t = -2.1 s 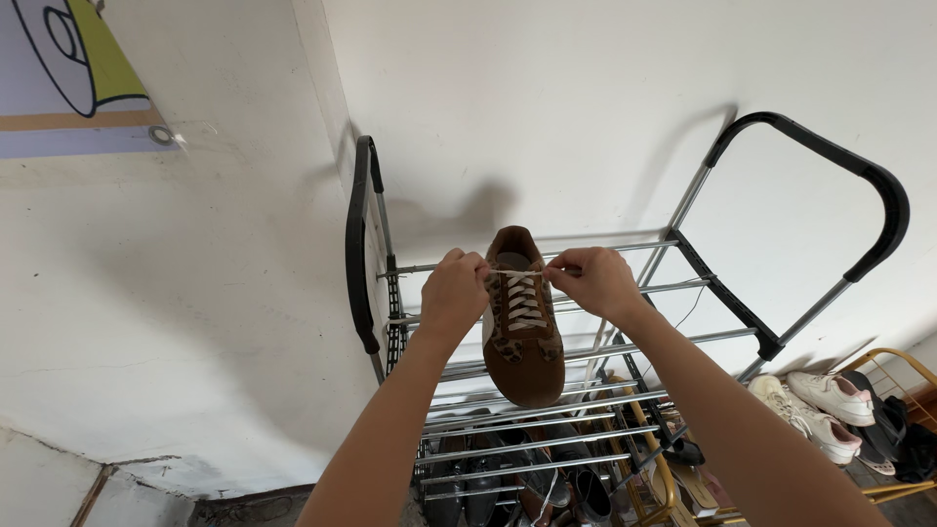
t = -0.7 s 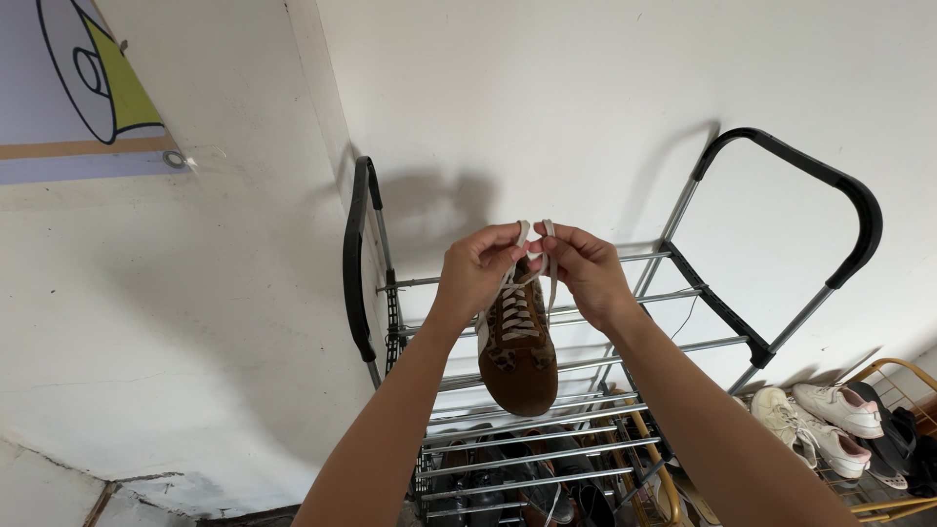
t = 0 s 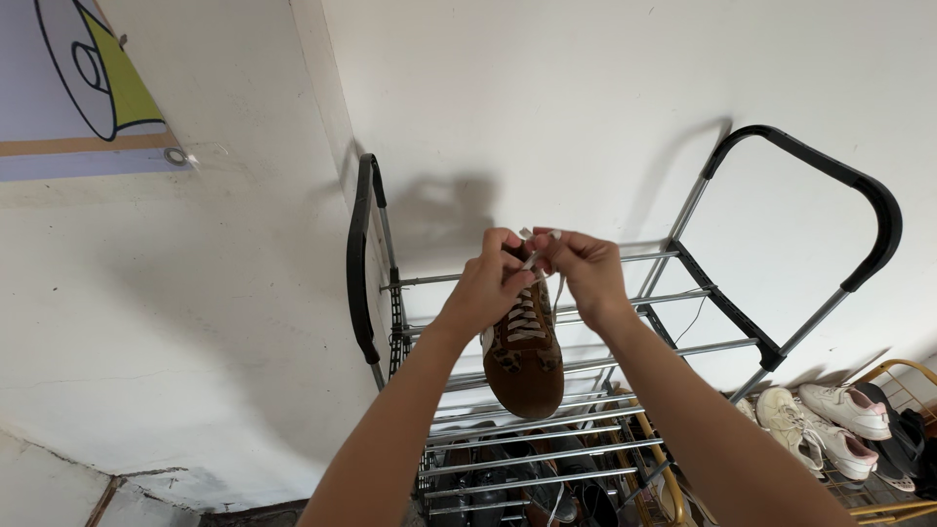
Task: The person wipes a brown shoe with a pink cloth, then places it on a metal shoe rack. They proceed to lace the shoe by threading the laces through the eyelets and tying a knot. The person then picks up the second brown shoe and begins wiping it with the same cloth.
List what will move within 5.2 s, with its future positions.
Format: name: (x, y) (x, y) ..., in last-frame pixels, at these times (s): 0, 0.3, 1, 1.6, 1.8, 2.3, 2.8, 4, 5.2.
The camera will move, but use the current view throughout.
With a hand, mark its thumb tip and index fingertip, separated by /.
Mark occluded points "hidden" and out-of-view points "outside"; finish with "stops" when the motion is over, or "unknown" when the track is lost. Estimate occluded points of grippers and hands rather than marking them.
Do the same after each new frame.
brown sneaker with white laces: (521, 334) (517, 336) (515, 331) (519, 336) (517, 335) (500, 313) (447, 310) (437, 311) (437, 311)
left hand: (531, 274)/(514, 246) (508, 265)/(493, 240) (448, 257)/(464, 259) (427, 269)/(442, 278) (445, 278)/(456, 281) (505, 335)/(464, 307) (434, 335)/(417, 306) (524, 474)/(527, 450) outside/(478, 523)
right hand: (542, 241)/(533, 241) (531, 281)/(525, 273) (558, 244)/(565, 253) (590, 258)/(587, 271) (585, 267)/(591, 272) (512, 324)/(526, 295) (456, 323)/(462, 291) (635, 415)/(626, 409) outside

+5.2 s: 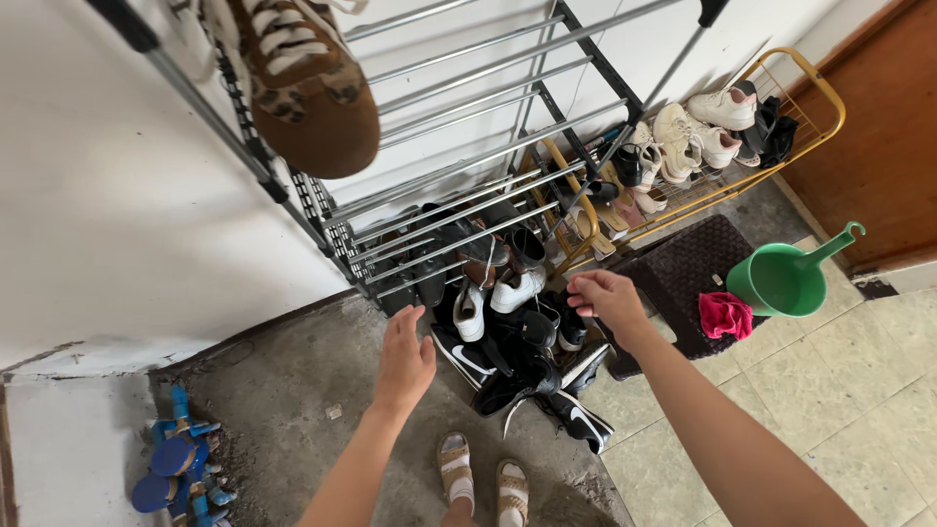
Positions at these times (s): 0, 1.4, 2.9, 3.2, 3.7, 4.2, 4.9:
brown sneaker with white laces: hidden hidden (583, 349) (578, 347) (509, 316) (481, 308) (485, 287)
left hand: (426, 338)/(419, 309) (500, 337)/(503, 319) (505, 348)/(508, 332) (506, 347)/(507, 329) (497, 305)/(514, 313) (472, 322)/(464, 302) (467, 313)/(461, 269)
right hand: (580, 278)/(572, 280) (534, 324)/(547, 319) (558, 348)/(559, 344) (559, 331)/(572, 342) (519, 318)/(523, 322) (532, 296)/(552, 278) (516, 304)/(511, 279)

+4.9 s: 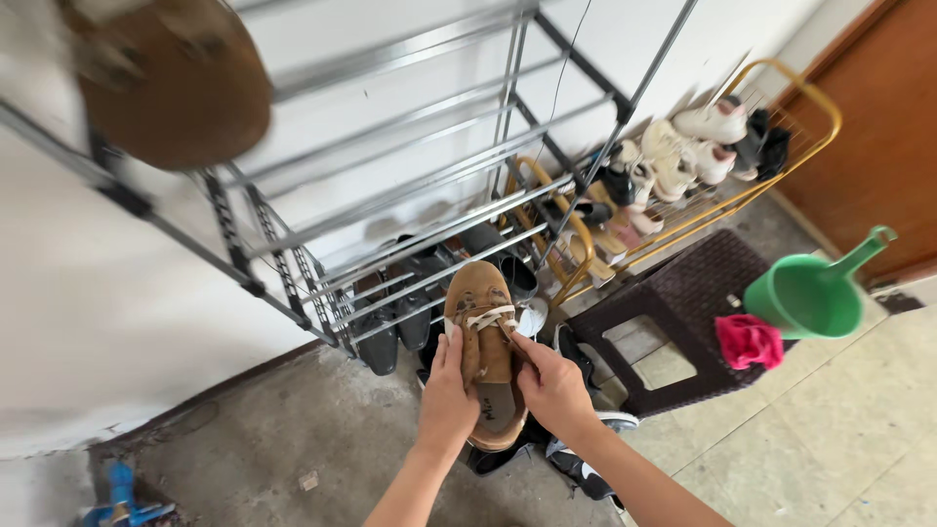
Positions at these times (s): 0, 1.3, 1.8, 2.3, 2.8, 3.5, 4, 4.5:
brown sneaker with white laces: (486, 348) (525, 290) (645, 291) (674, 295) (678, 275) (746, 246) (729, 184) (709, 143)
pink cloth: (748, 341) (748, 341) (748, 341) (724, 365) (727, 336) (810, 225) (792, 296) (747, 206)
left hand: (465, 384)/(454, 327) (511, 313)/(512, 278) (579, 253)/(632, 252) (620, 249)/(658, 266) (636, 239)/(665, 247) (734, 200)/(752, 200) (687, 115)/(729, 132) (640, 83)/(723, 88)
right hand: (528, 369)/(517, 335) (583, 356)/(584, 314) (698, 353)/(695, 334) (717, 389)/(714, 373) (733, 345)/(734, 345) (814, 255)/(836, 210) (826, 282)/(831, 243) (803, 233)/(764, 213)

